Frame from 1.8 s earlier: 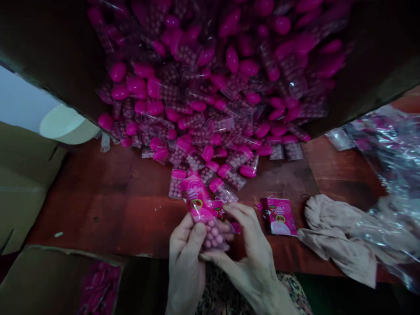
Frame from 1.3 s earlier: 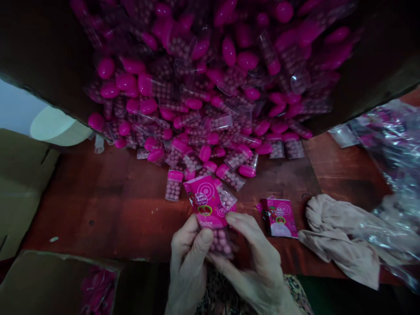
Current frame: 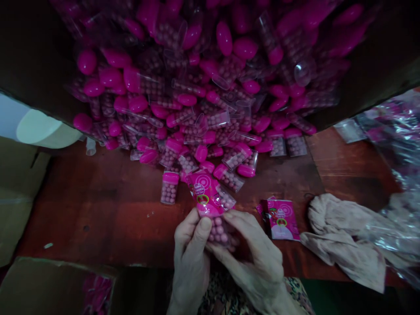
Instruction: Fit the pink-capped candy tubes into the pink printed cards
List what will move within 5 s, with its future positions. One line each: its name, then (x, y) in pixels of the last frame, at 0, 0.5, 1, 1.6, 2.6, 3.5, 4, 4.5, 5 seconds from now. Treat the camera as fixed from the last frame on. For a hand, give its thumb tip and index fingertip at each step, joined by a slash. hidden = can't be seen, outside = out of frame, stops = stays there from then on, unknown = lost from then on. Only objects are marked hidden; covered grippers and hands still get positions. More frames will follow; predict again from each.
pink printed card sleeve: (207, 193) (215, 207) (205, 212) (202, 205) (210, 209) (200, 207) (199, 205) (203, 218) (211, 226)
pink-capped candy tube: (218, 226) (222, 239) (218, 244) (211, 240) (216, 238) (206, 233) (211, 227) (219, 237) (225, 240)
left hand: (209, 216)/(217, 208) (220, 232)/(228, 225) (213, 237)/(219, 225) (208, 227)/(215, 227) (223, 239)/(222, 229) (210, 229)/(206, 220) (192, 224)/(203, 225) (214, 228)/(220, 227) (222, 238)/(222, 234)
right hand: (215, 239)/(223, 218) (228, 231)/(229, 220) (229, 236)/(222, 226) (230, 239)/(217, 234) (234, 232)/(226, 238) (230, 236)/(222, 235) (217, 240)/(212, 242) (217, 247)/(220, 259) (222, 249)/(212, 243)

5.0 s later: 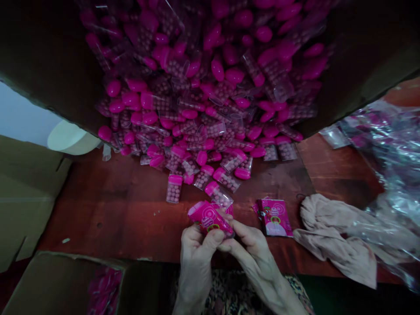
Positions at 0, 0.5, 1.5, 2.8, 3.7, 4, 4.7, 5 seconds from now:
pink printed card sleeve: hidden hidden (219, 219) (213, 225) (192, 226) (188, 222) (180, 215) (184, 213)
pink-capped candy tube: (219, 194) (219, 194) (219, 194) (219, 194) (219, 194) (216, 194) (211, 234) (210, 229)
left hand: (219, 228)/(220, 226) (223, 231)/(225, 223) (156, 236)/(154, 227) (208, 224)/(205, 223) (184, 214)/(184, 214) (179, 211)/(179, 211) (168, 203)/(176, 207) (171, 204)/(182, 204)
right hand: (219, 235)/(211, 232) (217, 240)/(211, 226) (221, 223)/(219, 221) (218, 236)/(219, 255) (219, 208)/(217, 212) (219, 199)/(219, 194) (206, 240)/(211, 236) (204, 234)/(208, 231)

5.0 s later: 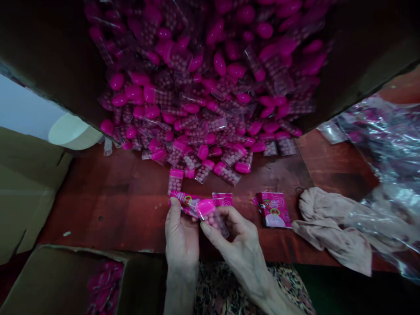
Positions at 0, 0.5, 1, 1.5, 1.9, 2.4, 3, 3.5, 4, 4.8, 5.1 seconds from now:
pink printed card sleeve: (186, 204) (192, 198) (195, 195) (195, 196) (197, 195) (200, 193) (201, 193) (201, 191) (203, 188) (198, 189) (197, 185)
pink-capped candy tube: (212, 217) (216, 213) (217, 215) (217, 213) (218, 212) (221, 211) (221, 212) (221, 210) (222, 206) (219, 207) (219, 208)
left hand: (173, 195)/(184, 196) (183, 195)/(189, 195) (206, 200)/(198, 191) (210, 204)/(198, 194) (211, 203)/(202, 193) (212, 198)/(212, 197) (213, 202)/(212, 200) (214, 200)/(214, 199) (215, 194)/(217, 193) (213, 200)/(218, 196) (207, 194)/(214, 191)
right hand: (206, 224)/(210, 221) (211, 219)/(214, 217) (210, 220)/(212, 218) (210, 223)/(212, 223) (210, 221)/(213, 220) (213, 217)/(216, 218) (214, 218)/(216, 218) (213, 216)/(216, 216) (214, 211)/(216, 210) (213, 212)/(214, 208) (210, 213)/(210, 205)

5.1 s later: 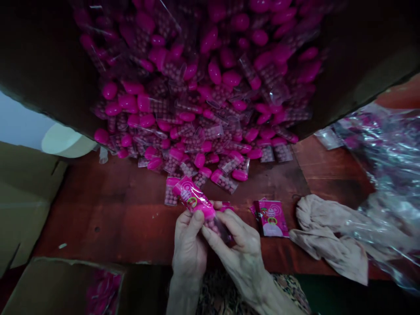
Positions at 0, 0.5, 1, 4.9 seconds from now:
pink printed card sleeve: (192, 198) (187, 189) (192, 200) hidden
pink-capped candy tube: (215, 223) (217, 219) (223, 233) hidden
left hand: (202, 208)/(209, 205) (197, 213)/(209, 196) (205, 231)/(223, 215) (263, 223)/(261, 219)
right hand: (206, 227)/(206, 218) (203, 226)/(200, 217) (202, 243)/(198, 228) (329, 229)/(340, 225)

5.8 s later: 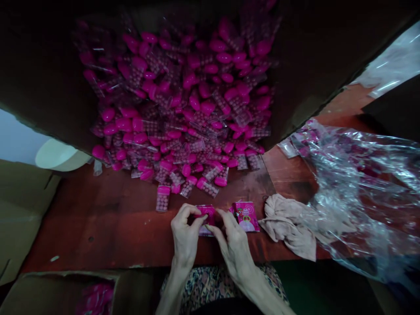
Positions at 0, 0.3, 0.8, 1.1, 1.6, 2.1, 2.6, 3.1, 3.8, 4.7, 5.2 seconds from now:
pink printed card sleeve: (207, 216) (202, 217) (216, 209) (218, 208) (205, 214) (193, 215) (162, 218) (152, 209) (156, 203) (164, 200) (171, 197)
pink-capped candy tube: (188, 186) (188, 186) (188, 186) (188, 186) (188, 186) (188, 186) (188, 186) (192, 189) (183, 209) (184, 214) (192, 216)
pink-capped candy tube: (207, 186) (207, 186) (207, 186) (207, 186) (207, 186) (207, 186) (207, 186) (215, 191) (205, 191) stops
left hand: (205, 214)/(203, 218) (206, 218)/(202, 208) (202, 214)/(201, 216) (202, 211)/(203, 208) (209, 210)/(208, 211) (191, 212)/(190, 211) (159, 208)/(159, 210) (147, 200)/(147, 201) (150, 195)/(156, 194) (159, 192)/(161, 193) (166, 195)/(167, 199)
right hand: (215, 220)/(212, 212) (209, 220)/(210, 234) (227, 215)/(219, 213) (227, 213)/(224, 213) (214, 220)/(211, 226) (200, 221)/(198, 224) (181, 205)/(179, 209) (188, 193)/(189, 187) (180, 211)/(183, 196) (185, 215)/(182, 203) (191, 217)/(189, 200)

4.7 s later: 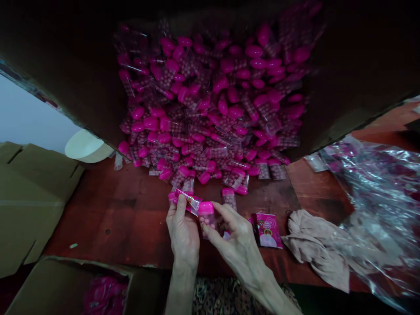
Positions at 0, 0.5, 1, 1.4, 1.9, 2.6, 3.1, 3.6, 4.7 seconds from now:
pink printed card sleeve: (187, 202) (196, 200) (200, 198) (203, 196) (206, 198) (205, 201) (210, 207) (195, 199) (198, 204)
pink-capped candy tube: (207, 219) (214, 222) (215, 223) (216, 223) (221, 224) (222, 224) (224, 231) (214, 218) (215, 220)
left hand: (182, 193)/(183, 194) (190, 197)/(190, 201) (204, 198)/(201, 197) (207, 198)/(205, 197) (215, 206)/(211, 200) (215, 212)/(210, 199) (221, 219)/(222, 207) (200, 201)/(212, 199) (205, 202)/(215, 199)
right hand: (209, 220)/(205, 207) (214, 223)/(211, 205) (219, 229)/(217, 206) (215, 226)/(214, 206) (220, 226)/(219, 212) (221, 225)/(213, 214) (222, 232)/(217, 220) (221, 222)/(211, 216) (220, 219)/(212, 223)

